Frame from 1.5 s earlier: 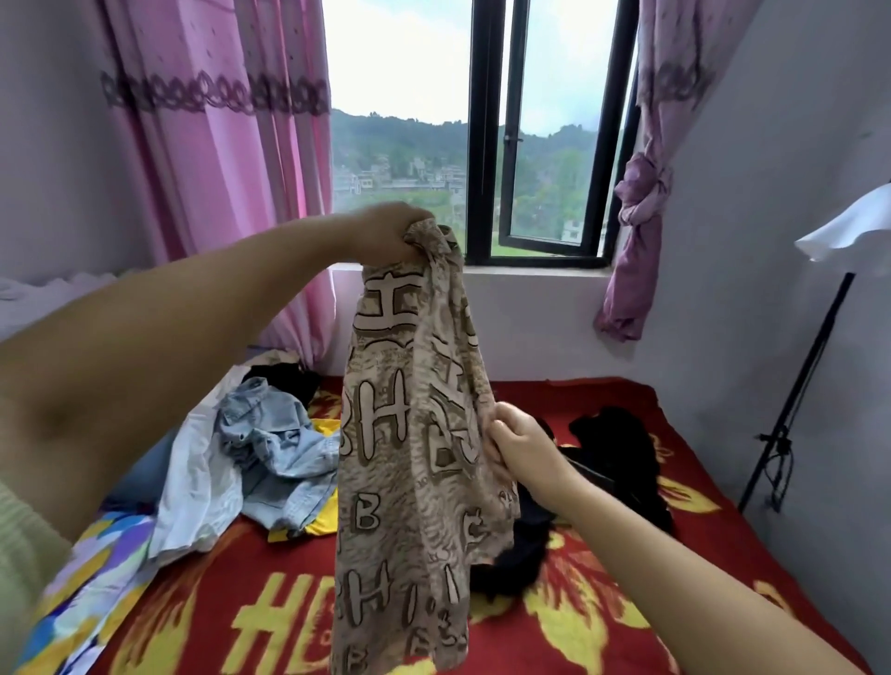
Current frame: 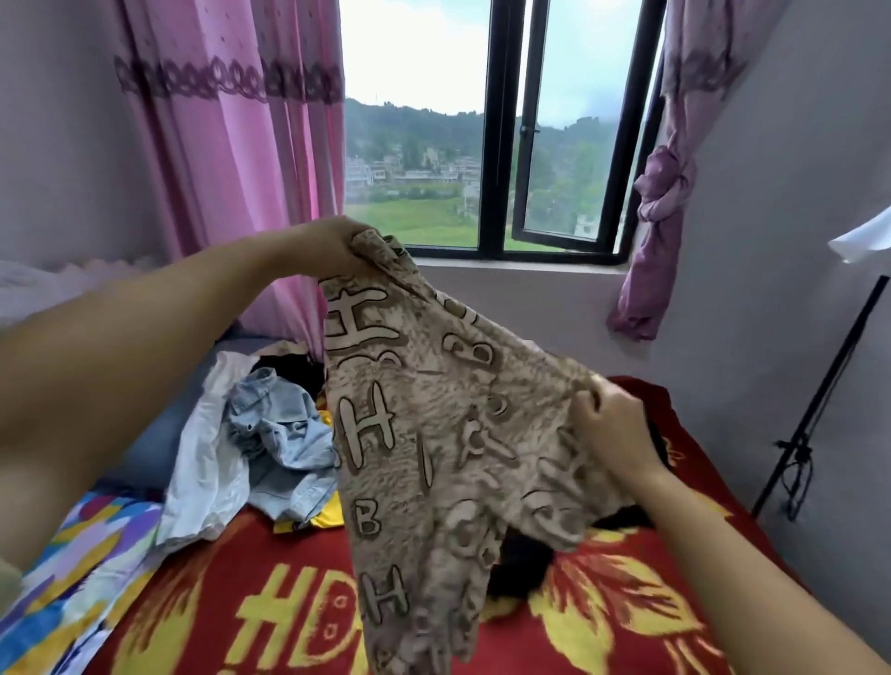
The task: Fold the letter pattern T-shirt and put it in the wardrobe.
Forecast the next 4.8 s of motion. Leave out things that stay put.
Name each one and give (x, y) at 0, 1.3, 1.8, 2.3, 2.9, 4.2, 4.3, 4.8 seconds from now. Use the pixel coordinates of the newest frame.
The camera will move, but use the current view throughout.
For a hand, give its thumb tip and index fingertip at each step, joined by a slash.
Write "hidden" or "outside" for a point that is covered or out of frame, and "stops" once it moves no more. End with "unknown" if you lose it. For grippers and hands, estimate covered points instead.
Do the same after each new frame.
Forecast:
beige letter pattern T-shirt: (445, 445) (342, 495) outside outside (308, 653) (332, 653) stops
left hand: (380, 281)/(383, 267) (184, 538)/(196, 525) outside outside outside outside outside outside
right hand: (578, 389)/(574, 396) (488, 486)/(461, 475) outside/(503, 673) outside outside/(351, 670) outside outside outside

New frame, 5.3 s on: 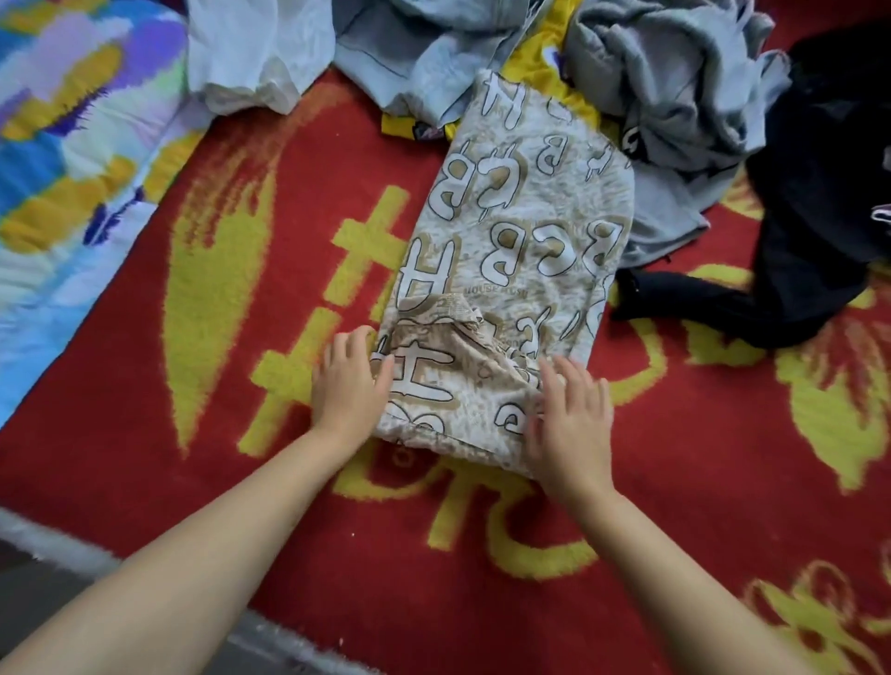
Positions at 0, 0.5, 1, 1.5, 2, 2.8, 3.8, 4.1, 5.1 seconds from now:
beige letter pattern T-shirt: (508, 278) (502, 291) (491, 401) (498, 388) (494, 387) (496, 369) (496, 377) (496, 364) hidden
left hand: (390, 353)/(371, 336) (387, 439)/(444, 404) (397, 391)/(412, 401) (455, 449)/(441, 394) (376, 490)/(446, 429) (479, 358)/(479, 316) (416, 481)/(452, 404) (402, 399)/(460, 357) unknown
right hand: (530, 406)/(540, 364) (544, 463)/(475, 422) (561, 425)/(540, 401) (490, 472)/(488, 425) (562, 515)/(520, 456) (486, 371)/(488, 334) (528, 489)/(501, 404) (552, 410)/(513, 355) unknown

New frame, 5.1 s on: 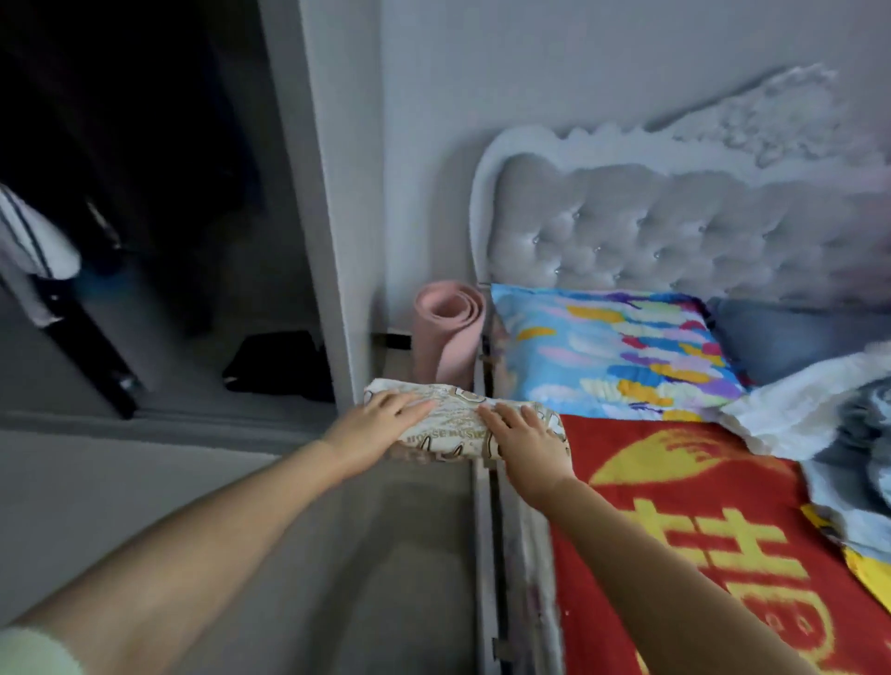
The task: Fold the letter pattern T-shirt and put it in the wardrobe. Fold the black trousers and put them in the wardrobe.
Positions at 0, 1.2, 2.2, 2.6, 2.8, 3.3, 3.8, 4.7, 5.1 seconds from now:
beige letter pattern T-shirt: (459, 422) (132, 272) (244, 342) (217, 308) (217, 308) (217, 308) (217, 308) hidden hidden
left hand: (377, 424)/(432, 393) (114, 300)/(147, 277) (223, 371)/(243, 351) (219, 312)/(231, 301) (213, 268)/(222, 261) (180, 218)/(190, 215) (165, 176)/(182, 174) (292, 392)/(312, 397) (429, 577)/(446, 571)
right hand: (520, 454)/(482, 402) (203, 295)/(185, 278) (272, 376)/(261, 352) (249, 319)/(255, 312) (234, 280)/(242, 274) (215, 231)/(226, 230) (206, 195)/(224, 197) (313, 483)/(352, 494) outside

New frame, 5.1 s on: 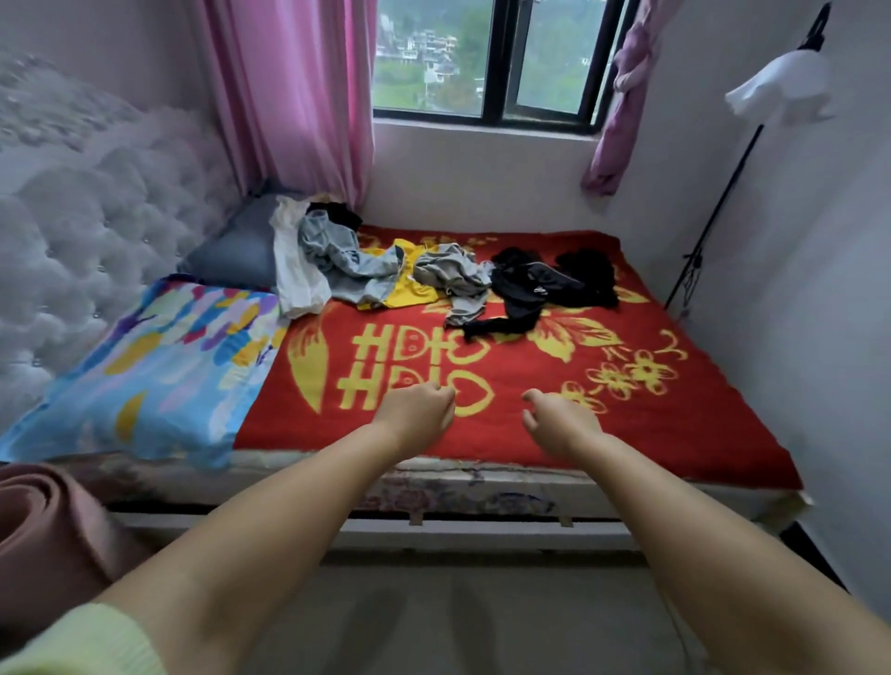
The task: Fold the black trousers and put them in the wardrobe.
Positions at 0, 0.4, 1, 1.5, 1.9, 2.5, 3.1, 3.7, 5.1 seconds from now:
black trousers: (515, 292) (515, 292) (515, 292) (515, 292) (521, 298) (515, 310) (445, 363) (448, 370) (417, 194)
left hand: (453, 398)/(444, 401) (471, 305)/(463, 311) (514, 312)/(507, 317) (521, 325)/(519, 311) (521, 321)/(523, 318) (503, 320)/(501, 320) (375, 298)/(373, 300) (445, 353)/(441, 353) (565, 142)/(556, 140)
right hand: (522, 406)/(524, 395) (533, 321)/(534, 313) (565, 319)/(561, 318) (538, 352)/(536, 345) (539, 360)/(537, 355) (514, 310)/(514, 315) (501, 326)/(490, 331) (484, 337)/(470, 343) (559, 134)/(550, 135)

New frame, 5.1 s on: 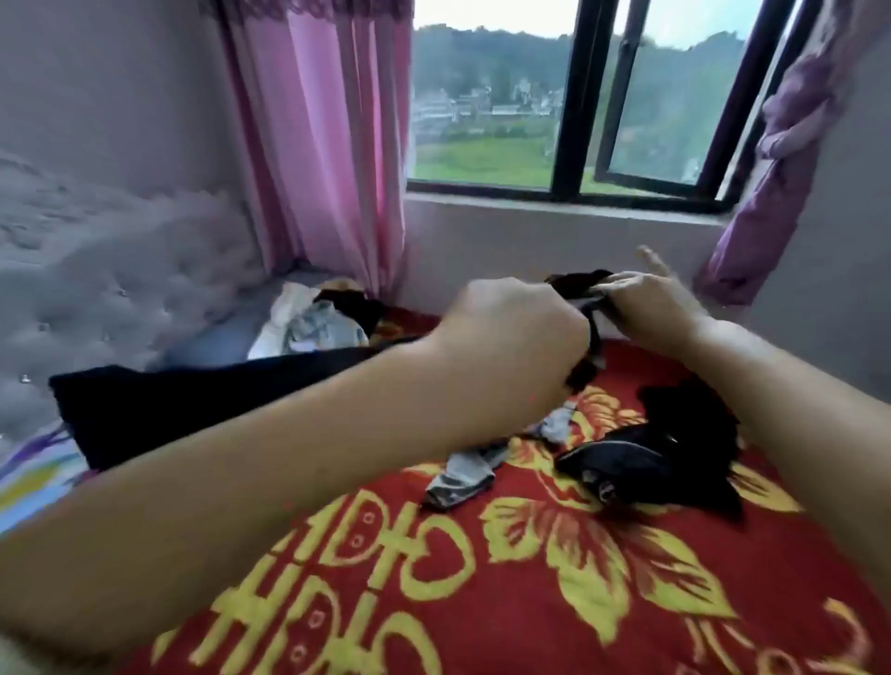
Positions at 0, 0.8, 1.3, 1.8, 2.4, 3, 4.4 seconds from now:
black trousers: (348, 373) (551, 603) outside outside (535, 650) (558, 663) outside
left hand: (568, 376)/(548, 364) outside outside outside (343, 585)/(344, 585) (417, 516)/(428, 503) outside
right hand: (604, 301)/(587, 299) (684, 653)/outside outside outside outside (586, 606)/(589, 576) outside/(747, 657)

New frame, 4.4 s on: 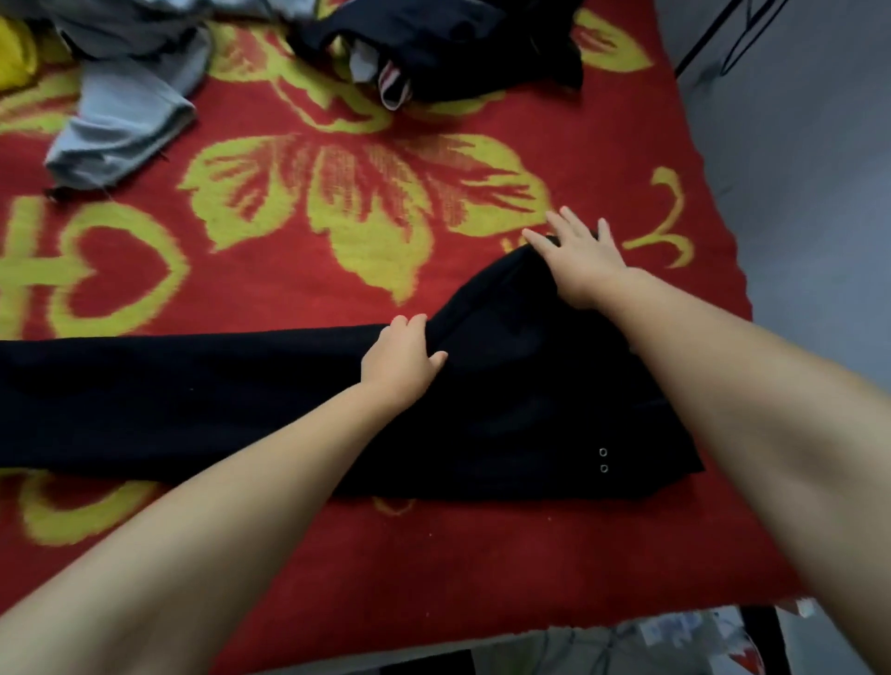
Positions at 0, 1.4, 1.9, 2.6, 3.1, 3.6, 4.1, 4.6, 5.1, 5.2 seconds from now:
black trousers: (390, 411) (375, 416) (229, 415) (240, 417) (11, 401) (99, 404) outside outside outside outside
left hand: (441, 346)/(424, 317) (466, 394)/(474, 391) (296, 386)/(249, 346) (316, 423)/(309, 397) outside (65, 427)/(50, 380) outside outside outside outside
right hand: (575, 270)/(532, 226) (551, 370)/(564, 325) (360, 426)/(364, 366) (436, 387)/(447, 369) outside (219, 387)/(280, 361) outside outside (18, 347)/outside (32, 358)/outside

